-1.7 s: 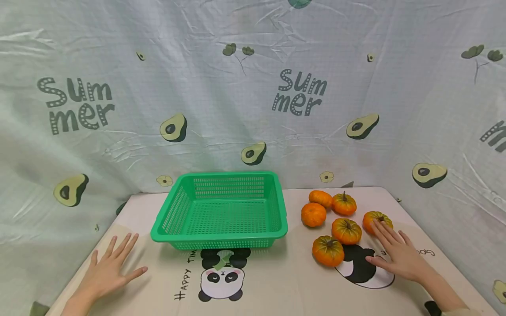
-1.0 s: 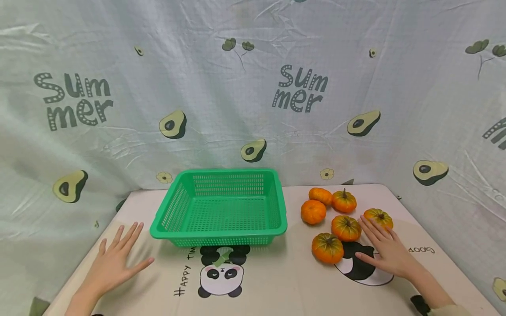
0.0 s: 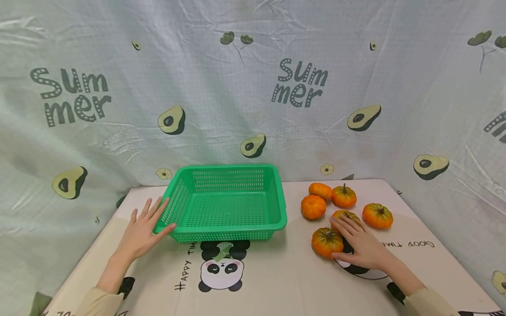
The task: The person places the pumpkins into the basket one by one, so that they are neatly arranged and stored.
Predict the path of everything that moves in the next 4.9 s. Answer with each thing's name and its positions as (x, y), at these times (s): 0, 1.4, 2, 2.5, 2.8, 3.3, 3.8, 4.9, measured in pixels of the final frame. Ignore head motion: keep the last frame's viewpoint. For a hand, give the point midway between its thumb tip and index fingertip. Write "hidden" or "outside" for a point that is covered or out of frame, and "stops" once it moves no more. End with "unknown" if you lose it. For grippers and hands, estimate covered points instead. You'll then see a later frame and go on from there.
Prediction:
small orange pumpkin with green top: (327, 242) (327, 242) (328, 244) (328, 242) (326, 236) (314, 222) (305, 207) (279, 188)
right hand: (325, 236) (319, 241) (321, 244) (320, 241) (315, 234) (304, 220) (295, 205) (270, 188)

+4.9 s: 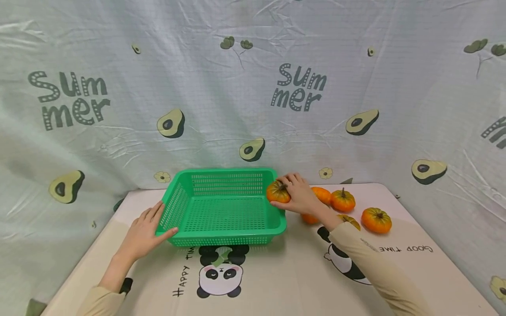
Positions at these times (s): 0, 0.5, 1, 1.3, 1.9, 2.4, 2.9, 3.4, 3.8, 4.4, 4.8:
small orange pumpkin with green top: (278, 192) (268, 187) (262, 181) (259, 181) (257, 185) (256, 187) (254, 202) stops
right hand: (269, 192) (257, 186) (253, 180) (250, 182) (249, 186) (249, 187) (248, 187) (249, 189) (248, 192) (256, 194) (264, 200)

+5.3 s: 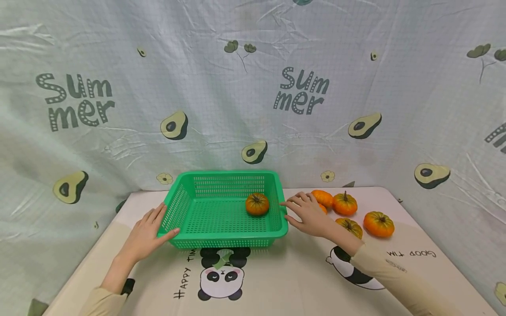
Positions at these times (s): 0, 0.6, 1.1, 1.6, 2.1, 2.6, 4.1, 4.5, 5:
small orange pumpkin with green top: (348, 230) (348, 230) (348, 230) (348, 230) (348, 230) (348, 230) (346, 231) (344, 229) (338, 225)
right hand: (278, 211) (305, 213) (326, 218) (338, 223) (339, 228) (338, 230) (337, 229) (335, 227) (330, 223)

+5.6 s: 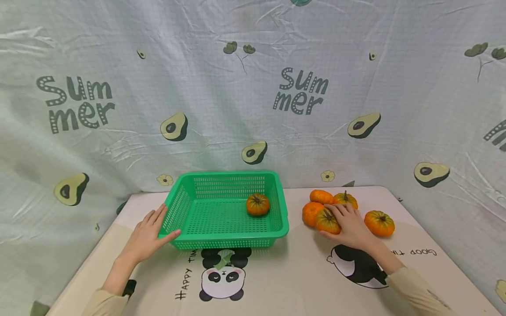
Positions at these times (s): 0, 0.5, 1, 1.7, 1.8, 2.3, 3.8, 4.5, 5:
small orange pumpkin with green top: (329, 221) (317, 218) (306, 211) (293, 206) (290, 206) (275, 205) (259, 210) (257, 222) (256, 223)
right hand: (318, 219) (308, 216) (296, 210) (282, 205) (279, 205) (264, 204) (251, 210) stops

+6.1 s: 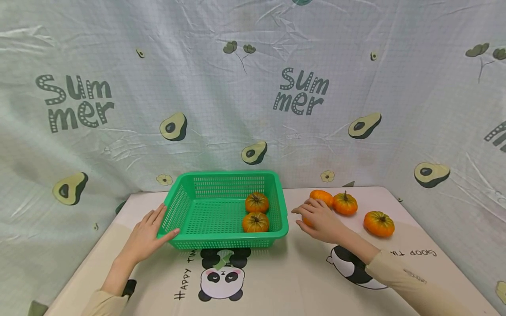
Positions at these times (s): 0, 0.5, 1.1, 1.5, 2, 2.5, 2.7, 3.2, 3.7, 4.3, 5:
right hand: (289, 217) (320, 221) (353, 214) (362, 212) (365, 213) (367, 214) (364, 216) (363, 220) (363, 219) (367, 221) (367, 222)

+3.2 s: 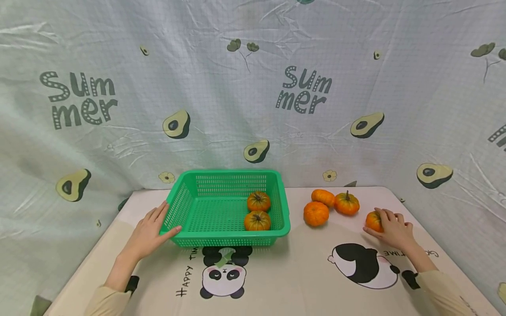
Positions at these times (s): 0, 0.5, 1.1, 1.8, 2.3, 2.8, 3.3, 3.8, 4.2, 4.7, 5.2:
small orange pumpkin with yellow-green top: (379, 222) (379, 222) (378, 222) (378, 222) (377, 223) (370, 216) (352, 209) (340, 207) (326, 207) (308, 201) (293, 198)
right hand: (365, 219) (365, 218) (369, 221) (369, 222) (367, 222) (360, 216) (343, 209) (329, 206) (316, 207) (297, 201) (282, 197)

